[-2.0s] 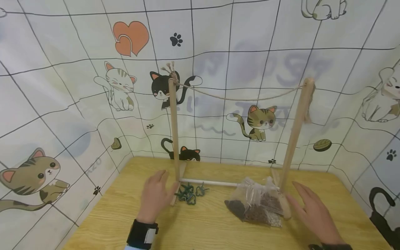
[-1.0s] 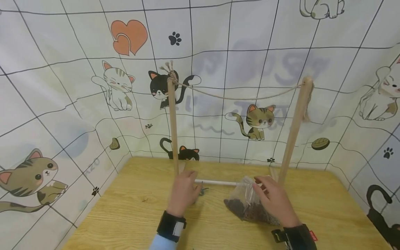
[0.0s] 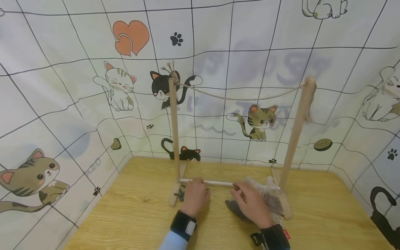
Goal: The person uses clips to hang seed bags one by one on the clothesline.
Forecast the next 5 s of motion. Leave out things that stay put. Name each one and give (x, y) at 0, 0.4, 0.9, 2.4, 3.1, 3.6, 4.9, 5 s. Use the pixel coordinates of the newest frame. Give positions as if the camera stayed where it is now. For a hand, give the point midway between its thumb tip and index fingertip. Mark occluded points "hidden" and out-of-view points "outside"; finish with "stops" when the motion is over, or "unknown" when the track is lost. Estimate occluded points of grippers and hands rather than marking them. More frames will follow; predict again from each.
green plastic clip: (204, 191) (204, 191) (207, 194) (229, 185) (230, 188) (226, 188) (220, 187) (220, 187)
left hand: (209, 191) (209, 194) (204, 197) (232, 184) (232, 187) (228, 187) (221, 184) (221, 184)
right hand: (234, 188) (231, 188) (232, 188) (232, 188) (229, 191) (230, 190) (245, 186) (245, 186)

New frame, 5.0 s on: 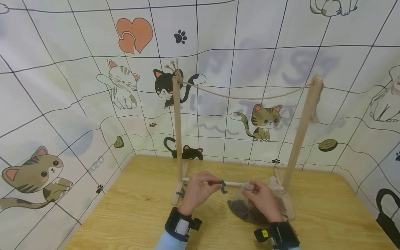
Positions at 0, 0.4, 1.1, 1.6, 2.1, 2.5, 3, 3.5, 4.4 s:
green plastic clip: (224, 187) (222, 187) (208, 179) (202, 153) (198, 118) (194, 92) (191, 84) (193, 88) (193, 90)
clear bag of black seeds: (241, 202) (241, 202) (240, 197) (231, 177) (219, 156) (211, 143) (207, 128) (200, 113) (197, 112)
left hand: (224, 184) (223, 184) (209, 176) (203, 149) (198, 112) (194, 84) (192, 72) (193, 78) (197, 84)
right hand: (248, 186) (248, 191) (243, 185) (237, 163) (226, 140) (218, 125) (212, 108) (203, 90) (201, 90)

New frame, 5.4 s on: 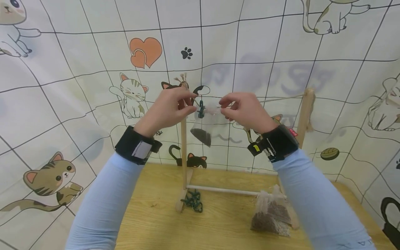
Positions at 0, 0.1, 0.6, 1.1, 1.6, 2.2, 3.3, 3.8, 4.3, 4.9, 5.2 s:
green plastic clip: (197, 204) (197, 204) (197, 204) (197, 204) (197, 204) (197, 204) (197, 204) (202, 198) (216, 191) (219, 188) (219, 190)
left hand: (199, 104) (198, 106) (196, 131) (201, 162) (207, 177) (205, 184) (192, 203) (199, 199) (214, 194) (218, 189) (218, 191)
right hand: (223, 109) (228, 110) (256, 136) (263, 164) (259, 182) (246, 194) (217, 203) (218, 202) (223, 194) stops

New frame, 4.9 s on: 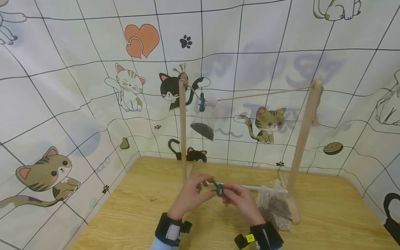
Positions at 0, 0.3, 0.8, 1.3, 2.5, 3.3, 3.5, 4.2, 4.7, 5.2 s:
green plastic clip: (219, 188) (219, 190) (215, 189) (215, 189) (215, 190) (222, 184) (222, 169) (222, 112) (224, 95) (224, 99)
clear bag of reddish-brown seeds: (266, 210) (266, 210) (266, 210) (266, 210) (259, 209) (254, 193) (252, 184) (247, 152) (244, 135) (233, 121)
left hand: (218, 186) (218, 188) (216, 187) (214, 189) (214, 189) (220, 182) (220, 169) (220, 110) (222, 90) (225, 91)
right hand: (225, 189) (223, 189) (243, 185) (270, 185) (260, 190) (259, 176) (257, 169) (252, 134) (249, 113) (240, 100)

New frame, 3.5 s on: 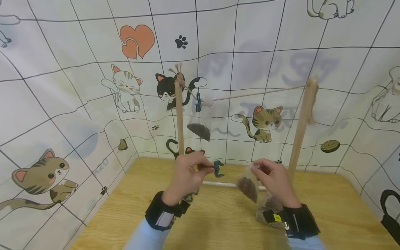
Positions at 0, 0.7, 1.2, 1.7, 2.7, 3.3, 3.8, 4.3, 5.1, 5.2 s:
green plastic clip: (218, 169) (217, 111) (219, 94) (220, 98) (222, 99) (224, 109) stops
clear bag of reddish-brown seeds: (248, 183) (242, 151) (239, 134) (229, 120) (225, 118) (226, 129) stops
left hand: (216, 168) (215, 110) (217, 90) (220, 91) (225, 95) (217, 97) (200, 113) (194, 142) (198, 171) (197, 173)
right hand: (254, 168) (249, 133) (245, 113) (235, 99) (233, 99) (236, 106) (250, 119) (259, 143) (253, 176) (250, 179)

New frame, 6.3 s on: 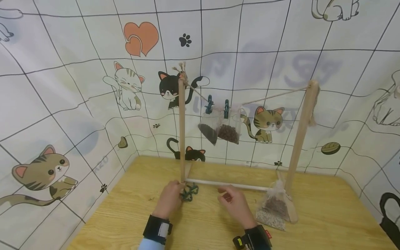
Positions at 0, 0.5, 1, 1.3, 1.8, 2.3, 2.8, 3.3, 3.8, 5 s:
green plastic clip: (189, 192) (189, 192) (192, 192) (204, 189) (217, 191) (222, 190) (224, 186) (218, 188) (217, 191) (215, 189)
left hand: (185, 191) (183, 197) (188, 194) (200, 192) (214, 193) (221, 189) (226, 187) (223, 186) (220, 187) (219, 187)
right hand: (220, 193) (215, 196) (217, 197) (220, 193) (222, 189) (224, 187) (224, 186) (227, 188) (259, 185) (281, 187)

